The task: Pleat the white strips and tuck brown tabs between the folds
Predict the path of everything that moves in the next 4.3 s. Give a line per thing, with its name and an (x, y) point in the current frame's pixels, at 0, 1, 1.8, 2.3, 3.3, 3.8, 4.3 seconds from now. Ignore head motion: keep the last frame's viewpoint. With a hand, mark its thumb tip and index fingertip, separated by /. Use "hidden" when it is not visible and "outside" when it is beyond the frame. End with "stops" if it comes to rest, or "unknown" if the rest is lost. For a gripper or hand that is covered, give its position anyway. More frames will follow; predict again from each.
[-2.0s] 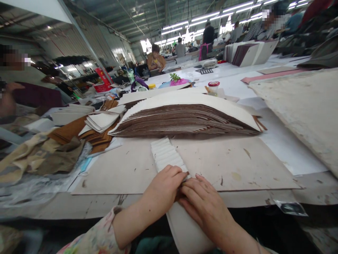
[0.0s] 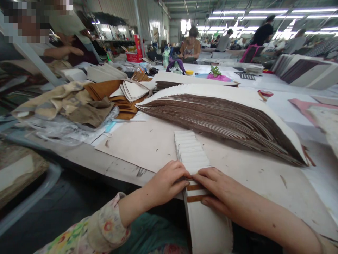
left hand: (188, 183)/(192, 181) (193, 171)/(193, 174) (209, 173)/(214, 172) (213, 174)/(216, 177) (203, 176)/(206, 179) (198, 180)/(200, 177) (193, 184)/(192, 174)
right hand: (206, 197)/(192, 184) (210, 199)/(196, 183) (206, 199)/(201, 186) (208, 200)/(204, 186) (210, 197)/(208, 176) (208, 197)/(202, 171) (205, 203)/(192, 173)

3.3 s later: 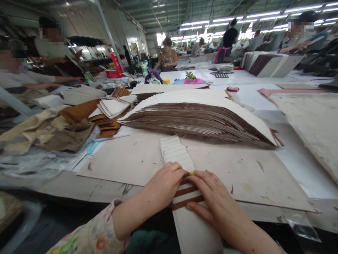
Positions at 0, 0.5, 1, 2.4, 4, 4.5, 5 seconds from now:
bunch of white strips with brown folded ends: (194, 229) (194, 227) (193, 227) (193, 227) (181, 211) (95, 165) outside
left hand: (184, 179)/(188, 181) (180, 185)/(182, 180) (176, 189)/(174, 179) (180, 216)/(165, 177) (176, 238)/(178, 209) unknown
right hand: (192, 198)/(187, 178) (191, 199)/(182, 174) (188, 206)/(173, 179) (188, 173)/(202, 183) unknown

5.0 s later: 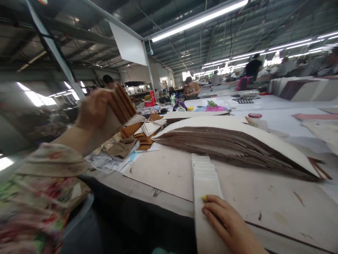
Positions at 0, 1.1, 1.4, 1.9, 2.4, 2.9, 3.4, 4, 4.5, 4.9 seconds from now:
bunch of white strips with brown folded ends: (110, 121) (133, 159) stops
staggered stack of white strips: (208, 205) (217, 212) (219, 219) (219, 219) (220, 219) (218, 221) (221, 224) (221, 226) (222, 223) (220, 223)
left hand: (132, 111)/(132, 105) (202, 215)/(200, 190) (209, 202)/(207, 183) (213, 202)/(209, 184) (216, 201)/(214, 199) (217, 201)/(214, 200) (225, 199)/(234, 204) (228, 209)/(234, 208) (224, 205)/(225, 204) (216, 204)/(216, 201)
right hand: (207, 213)/(202, 213) (228, 231)/(233, 204) (227, 228)/(235, 202) (229, 216)/(228, 208) (228, 213)/(226, 208) (230, 228)/(223, 215) (229, 224)/(223, 213) (232, 223)/(226, 211) (233, 213)/(227, 195) (231, 211)/(220, 198)

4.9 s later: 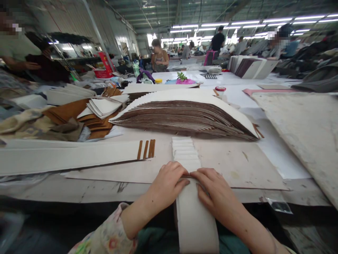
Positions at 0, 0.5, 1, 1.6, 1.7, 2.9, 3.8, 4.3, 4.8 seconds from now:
left hand: (188, 182)/(187, 179) (180, 187)/(181, 176) (180, 187)/(180, 180) (168, 191)/(176, 180) (170, 181)/(175, 177) (193, 163)/(189, 164) (194, 175)/(199, 172) (197, 174)/(202, 175) (196, 178)/(198, 181)
right hand: (201, 186)/(191, 176) (191, 186)/(189, 180) (192, 186)/(180, 181) (193, 190)/(186, 182) (192, 190)/(187, 180) (194, 190)/(189, 181) (193, 195)/(187, 185) (192, 196)/(188, 190) (203, 185)/(203, 175)

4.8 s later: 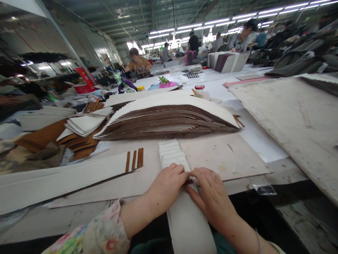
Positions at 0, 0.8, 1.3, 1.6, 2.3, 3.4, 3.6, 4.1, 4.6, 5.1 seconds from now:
staggered stack of white strips: (183, 202) (181, 205) (179, 204) (178, 205) (176, 202) (176, 204) (176, 204) (176, 205) (178, 205) (181, 202)
left hand: (184, 181)/(186, 184) (171, 184)/(175, 178) (172, 184)/(173, 185) (164, 187)/(167, 180) (160, 192)/(167, 185) (171, 165)/(172, 166) (177, 173)/(180, 162) (178, 174)/(185, 170) (182, 176)/(188, 175) (183, 182)/(187, 179)
right hand: (190, 187)/(188, 177) (186, 186)/(180, 177) (183, 186)/(178, 186) (182, 186)/(174, 182) (183, 193)/(167, 183) (185, 197)/(170, 181) (184, 198)/(170, 183) (183, 198)/(170, 187) (182, 196)/(177, 192) (186, 188)/(187, 176)

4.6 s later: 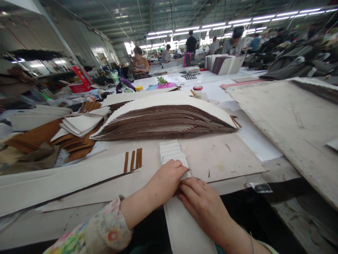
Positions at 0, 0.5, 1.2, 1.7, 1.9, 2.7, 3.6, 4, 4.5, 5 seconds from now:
left hand: (182, 175)/(188, 175) (183, 181)/(187, 179) (172, 181)/(173, 175) (169, 184)/(171, 178) (166, 184)/(166, 177) (157, 184)/(164, 179) (169, 163)/(170, 162) (168, 164)/(167, 165) (179, 169)/(189, 155) (177, 170)/(182, 167)
right hand: (183, 195)/(178, 191) (186, 187)/(187, 175) (183, 188)/(174, 174) (182, 191)/(174, 181) (181, 191)/(169, 179) (183, 191)/(179, 184) (183, 190)/(179, 183) (183, 190)/(180, 183) (183, 191)/(179, 182) (184, 192)/(178, 184)

